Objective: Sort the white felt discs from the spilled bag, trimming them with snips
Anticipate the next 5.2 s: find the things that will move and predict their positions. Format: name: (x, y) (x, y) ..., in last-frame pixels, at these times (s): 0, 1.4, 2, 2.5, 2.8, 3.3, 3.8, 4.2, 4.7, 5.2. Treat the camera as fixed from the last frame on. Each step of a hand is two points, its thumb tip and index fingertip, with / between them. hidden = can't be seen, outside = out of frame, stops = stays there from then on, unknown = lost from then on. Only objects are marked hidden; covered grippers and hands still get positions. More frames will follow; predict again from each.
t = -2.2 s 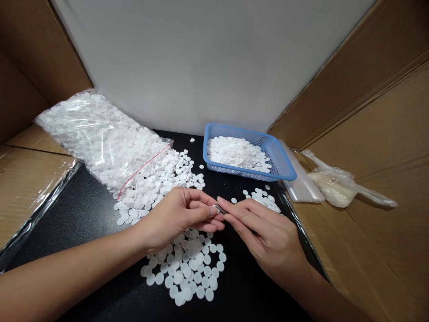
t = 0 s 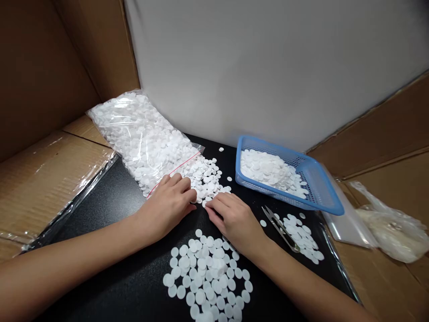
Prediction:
left hand: (191, 200)/(190, 202) (195, 217)/(197, 223) (190, 208)/(192, 214) (187, 216)/(190, 221) (183, 189)/(189, 191) (194, 219)/(208, 220) (205, 285)/(229, 264) (174, 200)/(178, 206) (147, 205)/(144, 209) (156, 207)/(158, 211)
right hand: (208, 204)/(207, 211) (214, 208)/(214, 211) (211, 208)/(207, 208) (212, 220)/(212, 225) (206, 218)/(204, 221) (215, 203)/(208, 205) (213, 203)/(212, 214) (211, 204)/(209, 208) (203, 213)/(204, 221) (186, 214)/(184, 218)

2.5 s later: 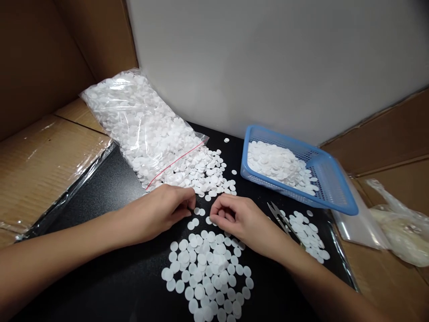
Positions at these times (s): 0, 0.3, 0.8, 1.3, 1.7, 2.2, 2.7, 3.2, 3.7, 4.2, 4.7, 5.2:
left hand: (187, 211)/(190, 215) (183, 182)/(190, 184) (195, 214)/(209, 216) (205, 286)/(231, 264) (173, 193)/(177, 200) (144, 198)/(141, 202) (155, 200)/(156, 204) (182, 205)/(187, 204) (189, 216)/(198, 211) (180, 210)/(189, 212) (184, 219)/(198, 214) (186, 224)/(199, 207)
right hand: (213, 215)/(214, 220) (207, 212)/(204, 216) (217, 198)/(210, 200) (214, 198)/(213, 208) (212, 199)/(211, 202) (204, 207)/(205, 216) (186, 208)/(184, 212) (205, 206)/(205, 209) (204, 202)/(203, 205) (208, 201)/(211, 209) (210, 199)/(209, 203) (210, 198)/(208, 205)

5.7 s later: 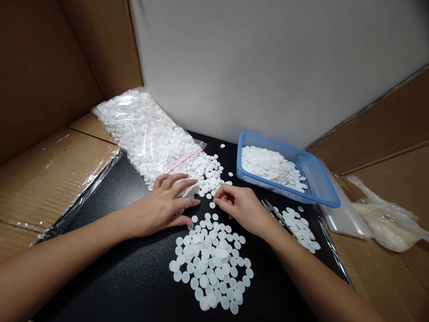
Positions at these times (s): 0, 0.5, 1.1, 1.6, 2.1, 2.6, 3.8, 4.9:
left hand: (193, 222)/(201, 204) (191, 197)/(189, 196) (193, 220)/(189, 218) (193, 190)/(191, 193) (197, 213)/(193, 216) (195, 195)/(199, 197) (210, 201)/(205, 203) (196, 215)/(203, 226)
right hand: (216, 199)/(217, 205) (207, 206)/(210, 207) (204, 197)/(202, 200) (213, 202)/(213, 207) (220, 201)/(214, 205) (211, 195)/(208, 200) (207, 195)/(209, 202) (225, 234)/(219, 228)

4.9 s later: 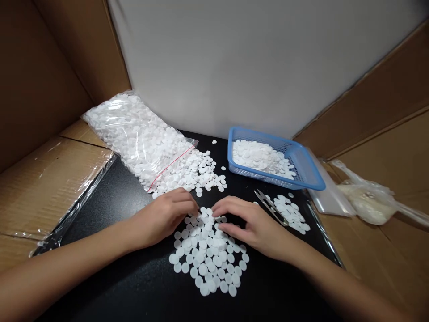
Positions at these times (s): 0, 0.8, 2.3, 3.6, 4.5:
bunch of white felt discs: (209, 252) (214, 253) (206, 216) (208, 232) hidden
left hand: (191, 209)/(198, 220) (208, 212)/(212, 215) (193, 181)/(218, 196) (199, 233)/(204, 235) (171, 194)/(171, 200)
right hand: (219, 225)/(213, 220) (214, 261)/(224, 211) (198, 196)/(196, 204) (192, 240)/(202, 214) (206, 212)/(206, 219)

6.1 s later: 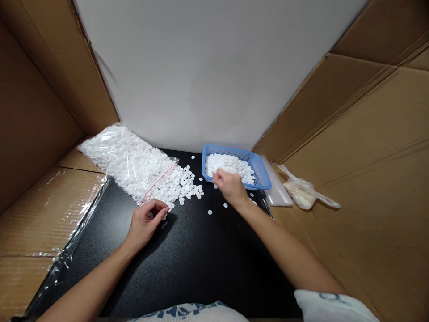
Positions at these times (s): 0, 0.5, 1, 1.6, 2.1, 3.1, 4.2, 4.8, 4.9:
left hand: (168, 207)/(167, 212) (164, 207)/(165, 212) (167, 212)/(172, 208) (180, 203)/(171, 183) (178, 221)/(180, 199) (187, 227)/(185, 198) (183, 233)/(181, 235) (183, 229)/(179, 228) (183, 229)/(179, 228)
right hand: (212, 173)/(214, 184) (220, 169)/(217, 174) (209, 200)/(213, 207) (176, 192)/(172, 182) (180, 217)/(172, 203) (188, 240)/(182, 220) (199, 222)/(195, 224) (188, 205)/(187, 205) (188, 206)/(187, 207)

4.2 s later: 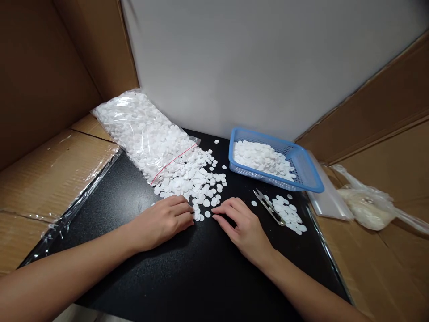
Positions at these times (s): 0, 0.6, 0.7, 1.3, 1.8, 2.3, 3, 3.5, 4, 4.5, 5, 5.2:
left hand: (195, 222)/(192, 224) (195, 217)/(190, 215) (195, 218)/(190, 216) (193, 195)/(196, 192) (193, 193)/(194, 186) (191, 194)/(192, 183) (189, 199)/(188, 201) (186, 204)/(187, 213) (184, 201)/(185, 208) (187, 214)/(184, 215) (202, 224)/(204, 224) (202, 235)/(197, 232)
right hand: (217, 212)/(211, 213) (204, 190)/(203, 191) (203, 191)/(203, 192) (188, 193)/(193, 196) (184, 198)/(192, 198) (192, 188)/(193, 205) (224, 190)/(226, 196) (236, 202)/(232, 208) (212, 210)/(208, 216) (212, 209)/(205, 212) (230, 200)/(231, 204) (261, 189)/(264, 195)

